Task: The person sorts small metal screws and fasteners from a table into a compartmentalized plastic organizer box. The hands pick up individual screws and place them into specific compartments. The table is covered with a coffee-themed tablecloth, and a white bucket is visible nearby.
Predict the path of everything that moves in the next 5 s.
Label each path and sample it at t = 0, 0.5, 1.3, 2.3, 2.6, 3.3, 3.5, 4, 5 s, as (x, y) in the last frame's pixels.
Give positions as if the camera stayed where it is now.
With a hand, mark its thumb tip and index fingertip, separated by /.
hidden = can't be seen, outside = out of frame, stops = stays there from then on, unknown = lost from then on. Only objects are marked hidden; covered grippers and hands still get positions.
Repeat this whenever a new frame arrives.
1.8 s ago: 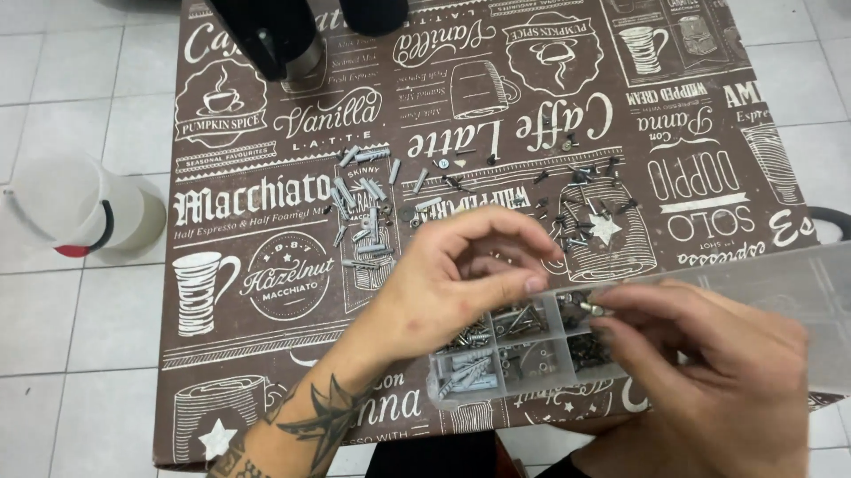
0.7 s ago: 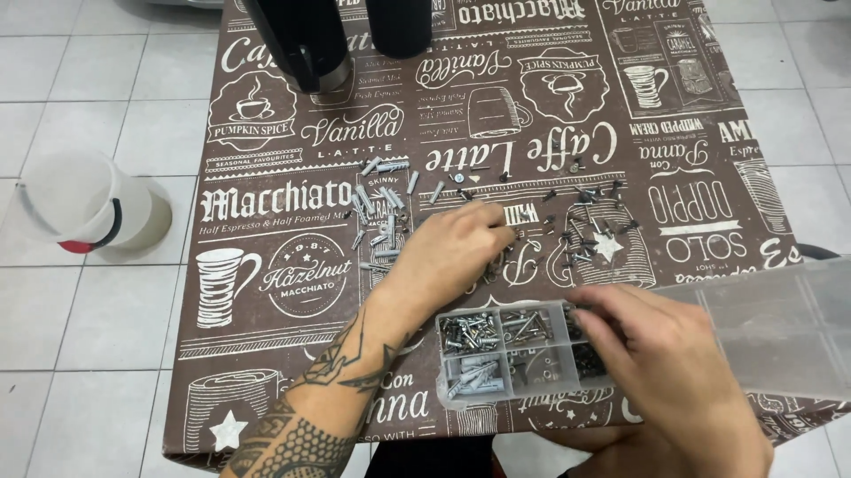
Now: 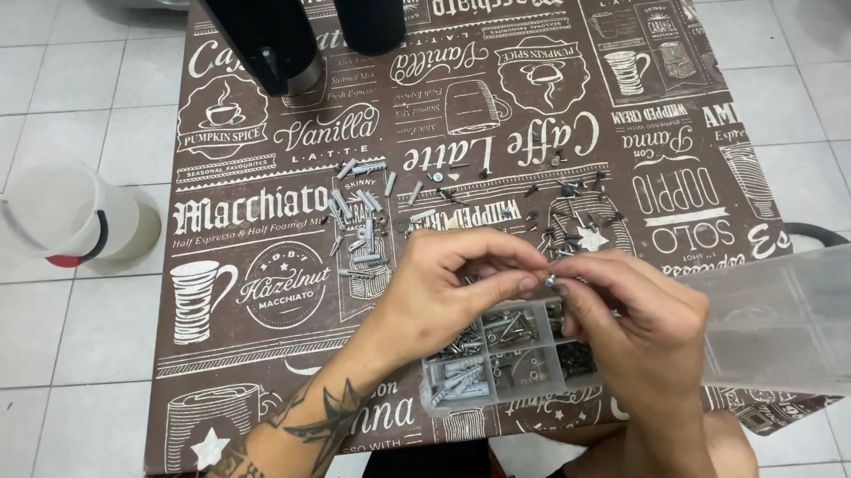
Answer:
long metal screw: hidden hidden hidden hidden hidden (494, 263) (516, 280) (530, 288) (446, 336)
left hand: (532, 282)/(543, 265) (543, 304)/(550, 284) (416, 190)/(422, 190) (394, 227)/(432, 206) (413, 232)/(424, 232) (488, 272)/(509, 259) (516, 287)/(518, 274) (524, 285)/(531, 274) (448, 355)/(448, 345)
right hand: (556, 279)/(553, 266) (558, 281)/(554, 280) (486, 335)/(480, 310) (524, 308)/(515, 285) (522, 314)/(510, 287) (520, 295)/(521, 265) (515, 294)/(521, 278) (534, 291)/(531, 269) (542, 297)/(547, 269)

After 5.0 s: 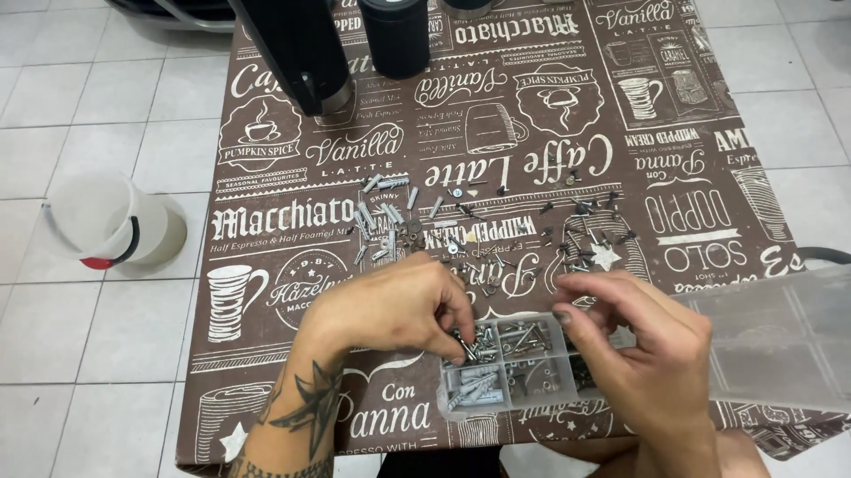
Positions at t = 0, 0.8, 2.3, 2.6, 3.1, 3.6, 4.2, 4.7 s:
wide-headed silver screw: (453, 247) hidden (517, 321) hidden hidden hidden hidden hidden
dark screw with wide silver head: (457, 194) (457, 194) (457, 194) (457, 194) (457, 194) (457, 194) (472, 211) (487, 228)
left hand: (466, 363)/(465, 355) (461, 257)/(462, 254) (515, 311)/(530, 278) (463, 220)/(464, 213) (449, 207)/(451, 202) (413, 231)/(434, 231) (460, 243)/(495, 220) (486, 233)/(504, 209)
right hand: (556, 311)/(561, 285) (555, 308)/(556, 288) (517, 326)/(524, 322) (453, 353)/(459, 344) (459, 348)/(451, 333) (557, 310)/(550, 290) (542, 311)/(536, 291) (544, 300)/(536, 278)

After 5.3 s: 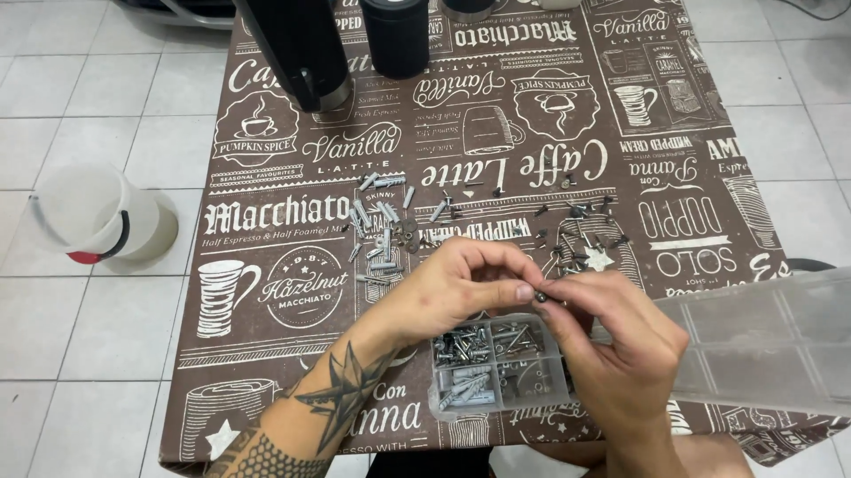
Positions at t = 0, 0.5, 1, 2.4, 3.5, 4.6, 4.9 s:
small silver screw: hidden hidden hidden hidden (515, 267) (530, 303) (525, 311)
left hand: (530, 296)/(545, 291) (484, 243)/(484, 240) (444, 208)/(452, 200) (517, 278)/(524, 272) (503, 272)/(513, 263) (519, 309)/(530, 284) (509, 301)/(519, 280)
right hand: (537, 297)/(549, 284) (480, 346)/(481, 333) (484, 346)/(482, 321) (544, 297)/(542, 284) (484, 331)/(483, 316) (533, 300)/(536, 293) (525, 310)/(528, 303)

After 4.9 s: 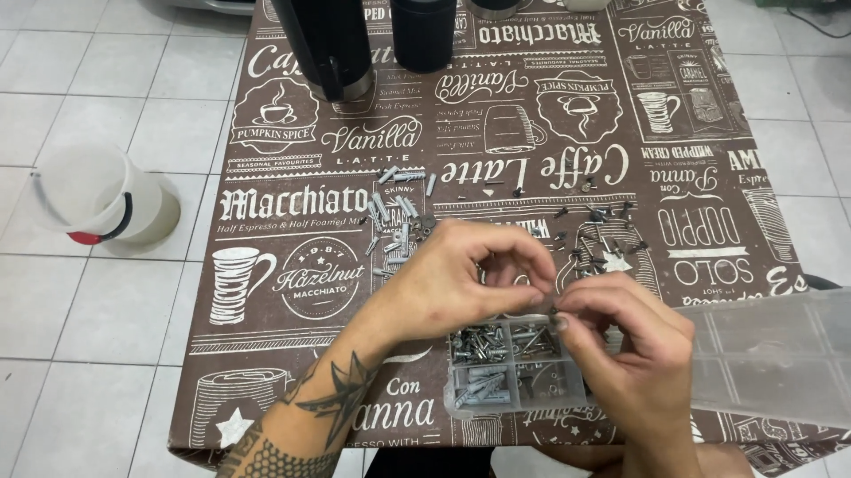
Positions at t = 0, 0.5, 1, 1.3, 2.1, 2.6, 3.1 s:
round-headed silver screw: hidden hidden hidden (518, 238) (550, 304) hidden hidden
left hand: (541, 301)/(553, 280) (458, 194)/(473, 184) (447, 228)/(481, 222) (512, 245)/(522, 232) (547, 286)/(544, 288) (504, 225)/(504, 228) (461, 251)/(469, 240)
right hand: (555, 311)/(558, 304) (502, 346)/(499, 335) (526, 335)/(520, 312) (551, 307)/(549, 280) (549, 310)/(556, 296) (494, 351)/(490, 339) (529, 340)/(526, 313)

